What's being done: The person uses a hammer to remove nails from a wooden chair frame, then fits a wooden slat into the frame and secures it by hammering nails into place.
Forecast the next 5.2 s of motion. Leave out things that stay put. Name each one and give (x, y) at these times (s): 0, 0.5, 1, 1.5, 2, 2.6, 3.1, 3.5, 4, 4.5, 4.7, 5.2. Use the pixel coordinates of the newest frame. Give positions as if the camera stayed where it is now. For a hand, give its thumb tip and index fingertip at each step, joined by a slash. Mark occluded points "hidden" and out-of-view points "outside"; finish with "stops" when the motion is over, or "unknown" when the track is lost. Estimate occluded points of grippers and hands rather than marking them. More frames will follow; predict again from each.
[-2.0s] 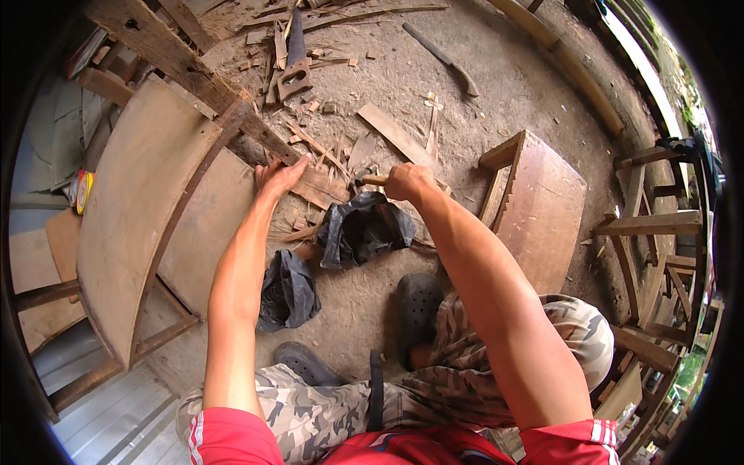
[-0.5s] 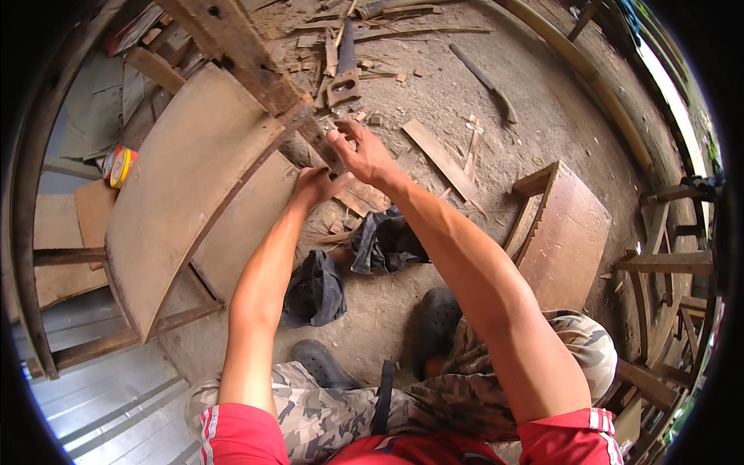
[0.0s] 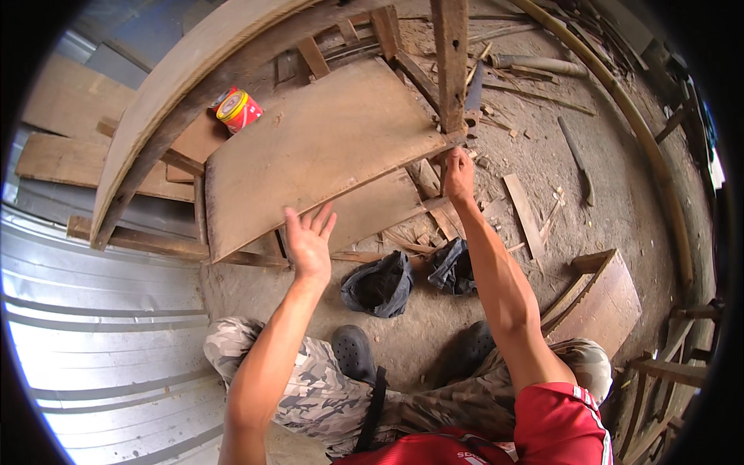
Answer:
wooden chair frame with plywood panels: (320, 157) (304, 150) (278, 150) (281, 156) (301, 174) (311, 185) (324, 186) (334, 184) (344, 187) (328, 191) stops
left hand: (283, 208)/(300, 203) (233, 214)/(248, 203) (202, 189)/(219, 171) (200, 178)/(216, 171) (213, 187)/(228, 182) (223, 189)/(241, 200) (423, 231)/(411, 205) (416, 230)/(412, 204) (415, 230)/(410, 204) (391, 254)/(366, 228) (393, 255)/(368, 232) (397, 256)/(371, 233)
right hand: (450, 145)/(441, 160) (460, 141)/(453, 165) (433, 99)/(443, 136) (397, 84)/(411, 120) (373, 108)/(385, 138) (366, 116)/(380, 141) (421, 170)/(421, 172) (433, 200)/(426, 192) (437, 212)/(428, 189) (446, 168)/(428, 190) (446, 168)/(428, 191) (446, 170)/(434, 194)

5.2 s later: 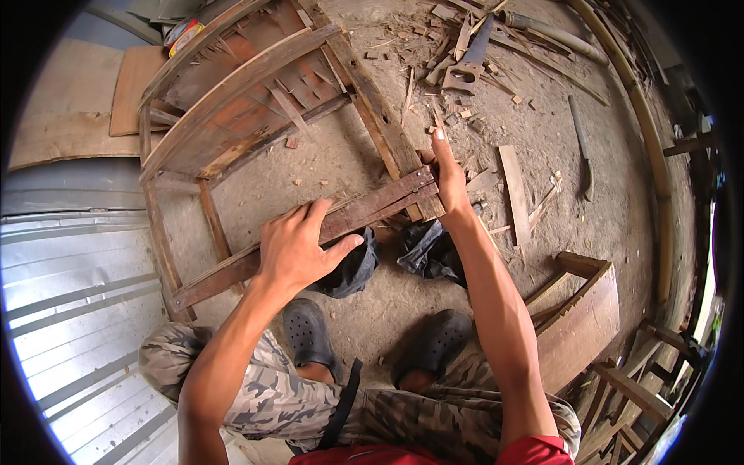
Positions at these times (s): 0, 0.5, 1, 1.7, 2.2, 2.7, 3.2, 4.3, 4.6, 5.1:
left hand: (358, 239)/(328, 204) (353, 229)/(324, 200) (353, 227)/(321, 198) (359, 228)/(324, 203) (362, 227)/(326, 204) (366, 232)/(326, 203) (368, 234)/(326, 208) (381, 228)/(331, 185) (383, 223)/(335, 181) (387, 231)/(338, 179)
right hand: (436, 132)/(414, 155) (427, 130)/(404, 156) (426, 128)/(397, 157) (434, 129)/(401, 153) (441, 130)/(409, 155) (440, 129)/(403, 154) (443, 136)/(407, 162) (427, 134)/(411, 143) (428, 134)/(408, 147) (428, 130)/(406, 150)

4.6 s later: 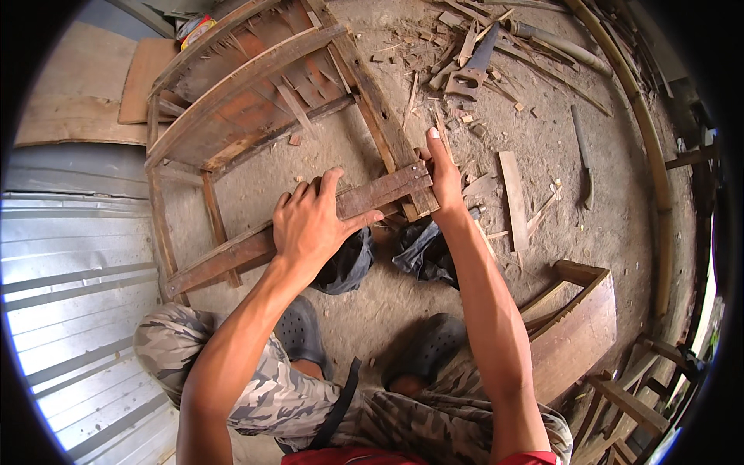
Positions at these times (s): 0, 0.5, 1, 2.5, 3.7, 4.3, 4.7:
wooden chair frame with plywood panels: (279, 134) (277, 135) (271, 137) (280, 134) (289, 128) (307, 114) (302, 101)
left hand: (379, 218)/(334, 175) (382, 226)/(337, 174) (381, 223)/(334, 159) (377, 210)/(343, 160) (377, 201)/(367, 174) (380, 208)/(367, 178) (386, 215)/(372, 181)
right hand: (427, 135)/(408, 148) (429, 131)/(406, 151) (434, 128)/(418, 141) (423, 128)/(405, 161) (417, 126)/(397, 156) (426, 133)/(389, 166) (423, 127)/(391, 167)

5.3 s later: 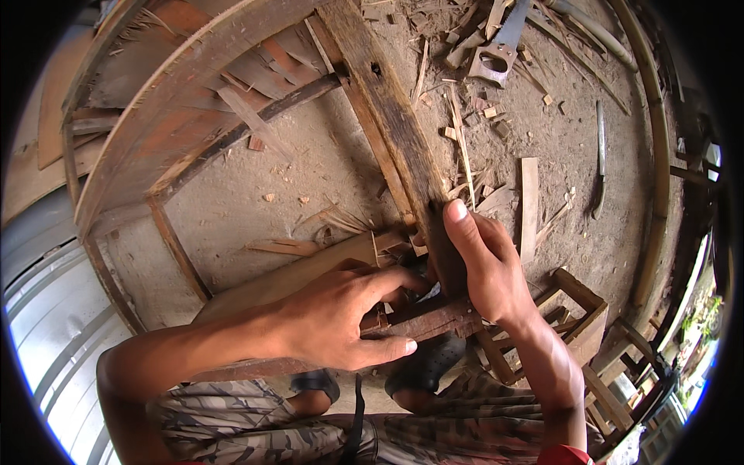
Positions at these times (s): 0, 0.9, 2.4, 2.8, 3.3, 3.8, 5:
wooden chair frame with plywood panels: (262, 151) (282, 146) (229, 154) (226, 167) (225, 173) (224, 176) (206, 207)
left hand: (411, 349)/(418, 302) (431, 355)/(426, 332) (396, 303)/(395, 260) (371, 310)/(330, 259) (380, 299)/(309, 262) (397, 297)/(322, 269) (366, 308)/(303, 285)
right hand: (451, 201)/(425, 248) (456, 208)/(446, 264) (404, 172)/(407, 202) (388, 162)/(385, 179) (405, 174)/(406, 179) (411, 167)/(416, 169) (444, 154)/(448, 136)

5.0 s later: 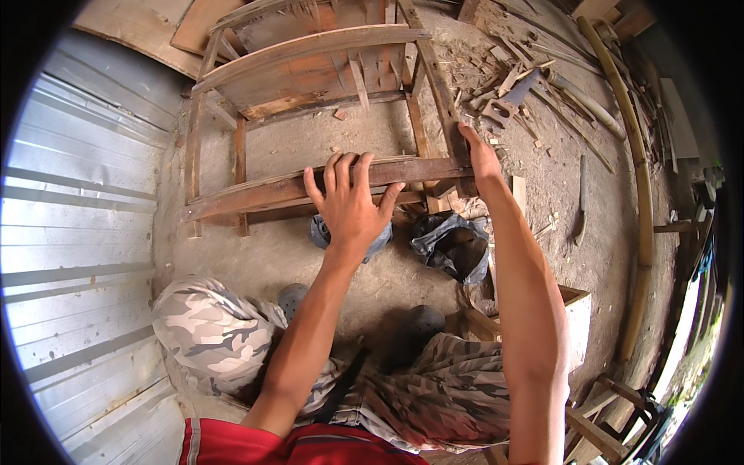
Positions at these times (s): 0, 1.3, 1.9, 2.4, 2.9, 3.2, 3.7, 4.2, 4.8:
wooden chair frame with plywood panels: (325, 105) (331, 123) (331, 123) (331, 123) (343, 99) (342, 101) (348, 96) (343, 98) (347, 105)
black plastic bag of nails: (366, 238) (357, 232) (360, 243) (376, 259) stops
left hand: (403, 184)/(369, 157) (345, 242)/(334, 222) (349, 249)/(342, 231) (368, 262)/(356, 251) (395, 190)/(376, 145) (403, 188)/(371, 150) (409, 190)/(369, 159) (404, 186)/(369, 158) (401, 183)/(366, 152)
right hand: (461, 124)/(465, 135) (383, 256)/(371, 246) (386, 275)/(385, 270) (399, 233)/(398, 238) (451, 186)/(441, 197) (474, 175)/(457, 186) (475, 156)/(451, 155) stops

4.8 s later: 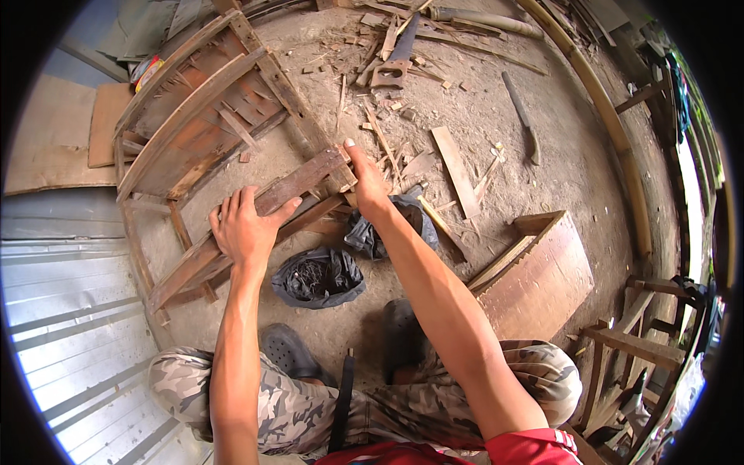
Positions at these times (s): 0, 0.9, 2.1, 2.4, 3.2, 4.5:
wooden chair frame with plywood panels: (227, 157) (223, 158) (223, 139) (223, 135) (213, 144) (206, 164)
short wooden slat: (367, 72) (367, 72) (367, 72) (367, 72) (346, 62) (285, 220)
left hand: (294, 203)/(253, 192) (297, 202)/(250, 188) (332, 86)/(328, 88) (321, 89)/(321, 94) (315, 84)/(314, 80) (268, 254)/(261, 231)
right hand: (349, 139)/(331, 151) (345, 138)/(328, 150) (374, 111)/(375, 100) (360, 94)/(360, 82) (332, 89)/(347, 82) (341, 195)/(331, 176)

